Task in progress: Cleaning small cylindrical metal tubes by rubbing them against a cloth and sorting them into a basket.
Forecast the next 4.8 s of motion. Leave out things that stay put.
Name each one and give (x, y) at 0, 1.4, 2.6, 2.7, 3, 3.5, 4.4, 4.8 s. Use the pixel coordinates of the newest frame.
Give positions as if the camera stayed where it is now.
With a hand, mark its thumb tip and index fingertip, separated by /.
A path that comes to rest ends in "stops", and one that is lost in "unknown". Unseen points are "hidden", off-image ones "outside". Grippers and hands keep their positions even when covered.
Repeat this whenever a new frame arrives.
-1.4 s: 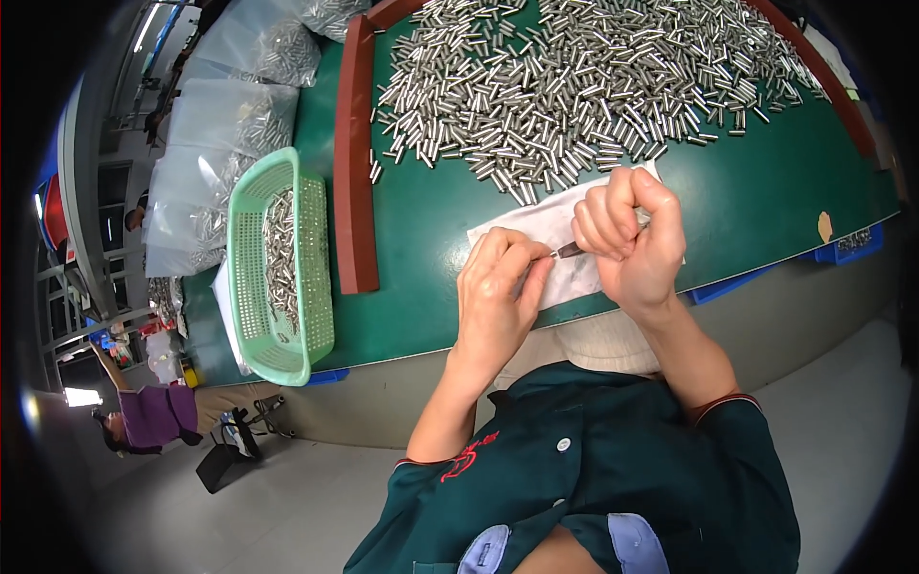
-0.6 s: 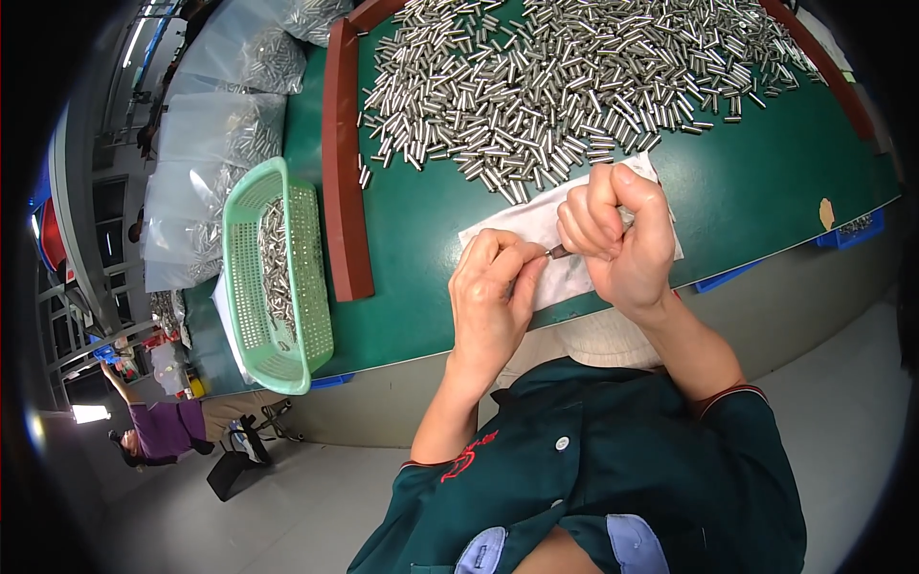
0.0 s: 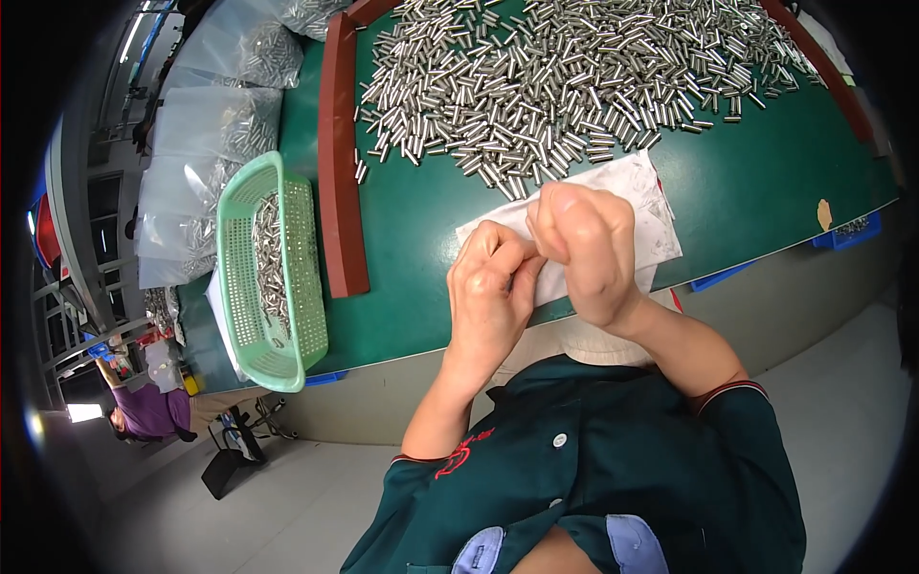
small metal tube: hidden (498, 201) (537, 255) (537, 256) (517, 254) (484, 253) hidden hidden
small metal tube: hidden hidden hidden hidden hidden hidden (502, 191) (505, 222)
left hand: (531, 260)/(529, 256) (488, 209)/(481, 210) (530, 264)/(521, 266) (530, 265)/(521, 267) (525, 263)/(521, 264) (469, 249)/(481, 240) (491, 198)/(488, 192) (497, 230)/(490, 225)
right hand: (561, 191)/(569, 250) (607, 164)/(609, 228) (587, 182)/(590, 245) (581, 190)/(585, 248) (551, 203)/(562, 259) (591, 168)/(602, 225) unknown

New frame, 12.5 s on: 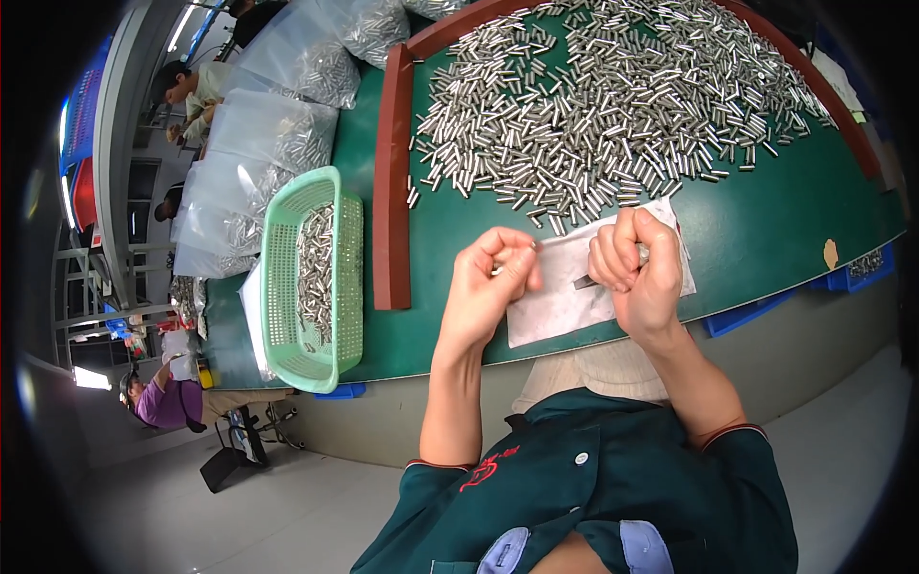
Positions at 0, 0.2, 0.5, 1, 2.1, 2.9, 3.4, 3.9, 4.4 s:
small metal tube: (533, 247) (555, 275) (556, 278) (560, 279) hidden hidden hidden hidden hidden
small metal tube: hidden hidden hidden hidden hidden (536, 209) (536, 215) (560, 280) (559, 281)
left hand: (526, 250)/(533, 251) (551, 285)/(542, 277) (553, 284)/(543, 280) (552, 287)/(541, 285) (553, 280)/(545, 282) (476, 235)/(507, 244) (527, 223)/(521, 221) (544, 291)/(537, 287) (543, 292)/(536, 288)
right hand: (634, 210)/(633, 264) (641, 208)/(635, 264) (637, 205)/(634, 261) (629, 206)/(626, 262) (578, 230)/(581, 275) (619, 209)/(619, 265) (615, 218)/(620, 271) (631, 207)/(625, 264) (627, 208)/(620, 265)

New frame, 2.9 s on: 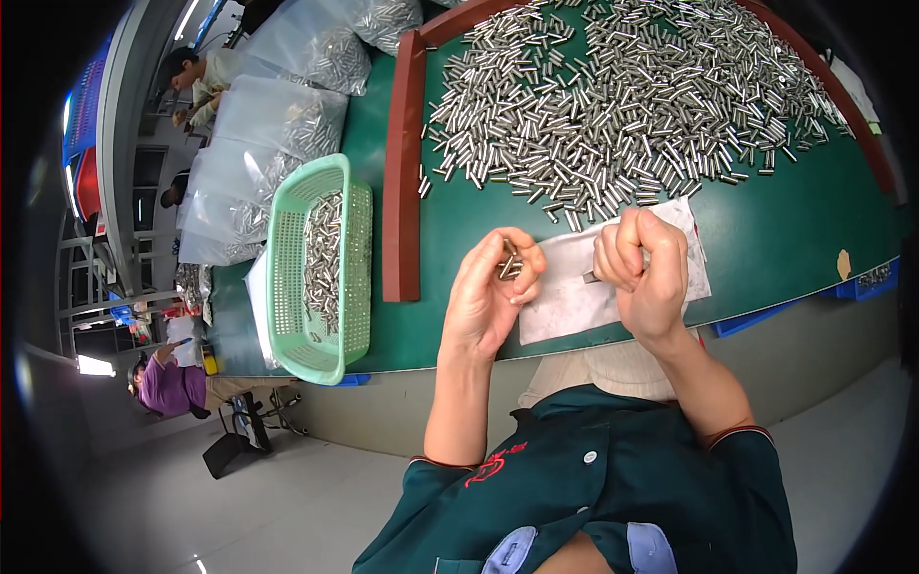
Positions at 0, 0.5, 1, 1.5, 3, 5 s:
small metal tube: (553, 208) (552, 213) (574, 281) (573, 281) (522, 247) hidden
handful of small metal tubes: (510, 265) hidden hidden hidden (514, 272) (514, 236)
left hand: (491, 232)/(522, 242) (542, 220)/(536, 218) (558, 290)/(550, 286) (557, 291)/(549, 287) (506, 243)/(523, 250) (531, 231)/(536, 225)

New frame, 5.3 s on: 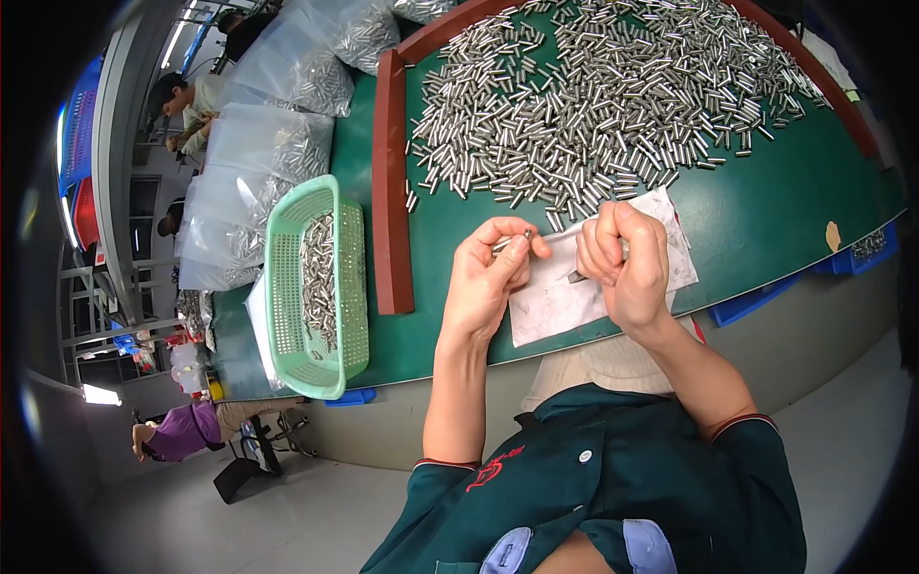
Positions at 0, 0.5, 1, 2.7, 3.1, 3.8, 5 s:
small metal tube: (526, 235) (559, 281) (555, 284) (517, 262) (528, 264) hidden hidden
left hand: (522, 240)/(530, 235) (545, 279)/(538, 277) (543, 292)/(535, 289) (531, 255)/(541, 244) (542, 259)/(553, 252) (527, 237)/(520, 239) (518, 243)/(534, 237)

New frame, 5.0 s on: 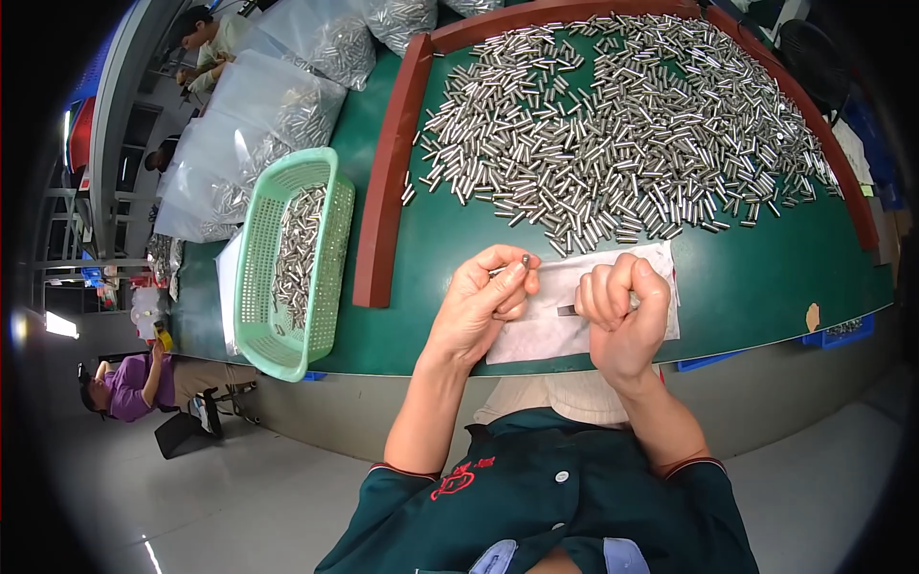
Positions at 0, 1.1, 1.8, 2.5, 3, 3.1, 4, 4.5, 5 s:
small metal tube: (524, 261) (548, 311) (550, 310) (516, 293) hidden hidden hidden hidden hidden
small metal tube: hidden hidden hidden hidden hidden hidden hidden (539, 248) (556, 316)
handful of small metal tubes: (495, 273) hidden hidden (491, 331) (502, 322) (501, 324) hidden hidden hidden
left hand: (512, 265)/(529, 263) (535, 319)/(528, 316) (538, 318)/(529, 317) (506, 288)/(525, 286) (494, 283)/(518, 304) (487, 283)/(514, 304) (494, 279)/(491, 268) (536, 254)/(527, 252) (545, 325)/(537, 323)

